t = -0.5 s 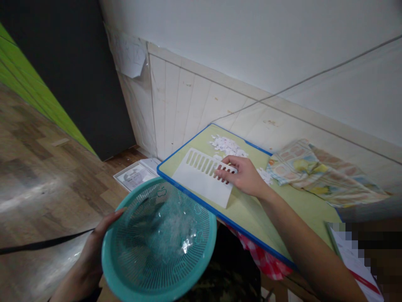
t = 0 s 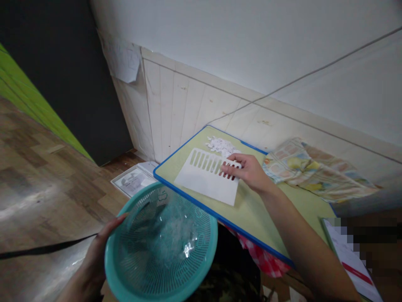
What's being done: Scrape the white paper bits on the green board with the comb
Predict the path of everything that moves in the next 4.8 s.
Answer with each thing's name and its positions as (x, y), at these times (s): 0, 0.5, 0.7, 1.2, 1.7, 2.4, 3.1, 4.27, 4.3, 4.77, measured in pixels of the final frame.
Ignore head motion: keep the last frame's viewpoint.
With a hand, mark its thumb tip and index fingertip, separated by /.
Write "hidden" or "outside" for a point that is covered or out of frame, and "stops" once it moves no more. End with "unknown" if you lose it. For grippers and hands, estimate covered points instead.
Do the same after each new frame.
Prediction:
white slotted comb scraper: (209, 176) (245, 163) (250, 162) (251, 164) (254, 166) (255, 176) (264, 172) (263, 174) (264, 175) (267, 174)
teal plastic colander: hidden (181, 238) (189, 235) (196, 235) (204, 244) (209, 252) (212, 257) (210, 268) stops
right hand: (222, 167)/(225, 168) (260, 157)/(259, 161) (264, 157)/(262, 161) (264, 158)/(262, 161) (268, 159)/(265, 162) (270, 165)/(265, 167) (277, 163)/(274, 165) (281, 166)/(278, 166) stops

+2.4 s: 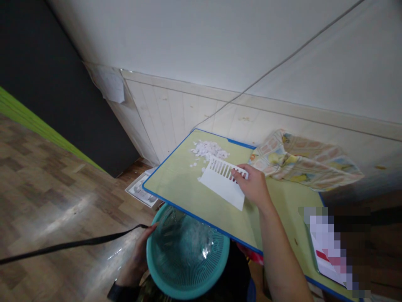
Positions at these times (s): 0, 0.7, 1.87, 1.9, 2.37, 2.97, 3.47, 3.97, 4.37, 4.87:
white slotted comb scraper: (223, 181) (235, 175) (236, 176) (237, 177) (239, 176) (255, 193) (270, 195) (265, 188) (244, 188) (233, 189)
teal plastic colander: (188, 249) (189, 254) (188, 262) (188, 262) (188, 262) (187, 259) stops
right hand: (233, 170)/(233, 171) (244, 166)/(245, 166) (249, 168)/(250, 166) (250, 168)/(251, 167) (251, 166)/(252, 165) (268, 183)/(269, 183) (287, 189)/(288, 189) (278, 184)/(279, 185) (258, 181)/(257, 180) (245, 183)/(245, 181)

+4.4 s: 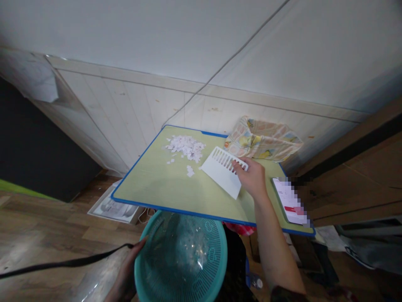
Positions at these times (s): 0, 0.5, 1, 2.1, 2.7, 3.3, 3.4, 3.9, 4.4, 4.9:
white slotted comb scraper: (224, 171) (215, 175) (237, 169) (236, 167) (220, 174) (234, 168) (231, 166) (190, 158) (181, 156) (177, 159)
teal plastic colander: (181, 258) (182, 257) (182, 257) (182, 258) (183, 257) (181, 257) (181, 257) (176, 255) (173, 253) (172, 254)
left hand: (147, 239)/(153, 229) (146, 240)/(152, 229) (149, 242)/(149, 239) (149, 242)/(151, 235) (149, 240)/(153, 234) (148, 241)/(151, 236) (147, 241)/(151, 237) (141, 239)/(147, 237) (139, 239)/(146, 238) (138, 238)/(144, 239)
right hand: (234, 162)/(234, 162) (224, 166)/(224, 165) (245, 160)/(247, 160) (243, 159)/(245, 158) (227, 165)/(227, 165) (244, 159)/(246, 160) (238, 159)/(240, 159) (197, 151)/(197, 150) (186, 147)/(185, 143) (181, 148)/(180, 146)

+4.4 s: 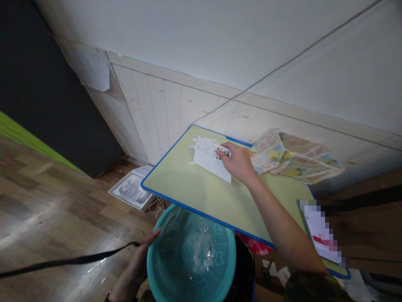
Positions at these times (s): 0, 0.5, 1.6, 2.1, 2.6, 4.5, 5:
white slotted comb scraper: (212, 159) (209, 162) (220, 177) (224, 179) (266, 181) (213, 151) (204, 153)
right hand: (219, 151)/(218, 147) (215, 151)/(214, 149) (226, 165)/(224, 161) (233, 169)/(231, 166) (274, 171)/(274, 169) (225, 149)/(223, 147) (211, 151)/(209, 147)

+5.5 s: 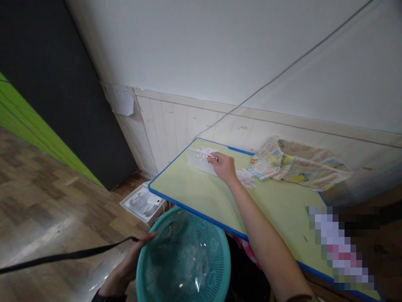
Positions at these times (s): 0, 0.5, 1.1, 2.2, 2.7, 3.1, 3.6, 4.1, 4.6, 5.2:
white slotted comb scraper: (202, 161) (202, 162) (204, 163) (224, 173) (224, 175) (220, 177) (221, 180) (221, 179) (226, 178) (225, 183)
teal plastic colander: (183, 260) (182, 259) (181, 257) (188, 251) stops
left hand: (159, 234)/(163, 236) (162, 234)/(160, 234) (158, 232)/(160, 234) (163, 228)/(165, 230) (164, 228)/(168, 225) (164, 227)/(170, 221) (165, 228)/(170, 222) (164, 228)/(169, 225) (164, 228)/(168, 225) (162, 228)/(167, 228)
right hand: (209, 158)/(207, 155) (210, 159)/(208, 159) (211, 164)/(210, 163) (231, 171)/(230, 169) (231, 174)/(233, 172) (228, 176)/(229, 175) (228, 177)/(229, 176) (228, 177)/(228, 176) (234, 177)/(235, 175) (234, 181)/(237, 177)

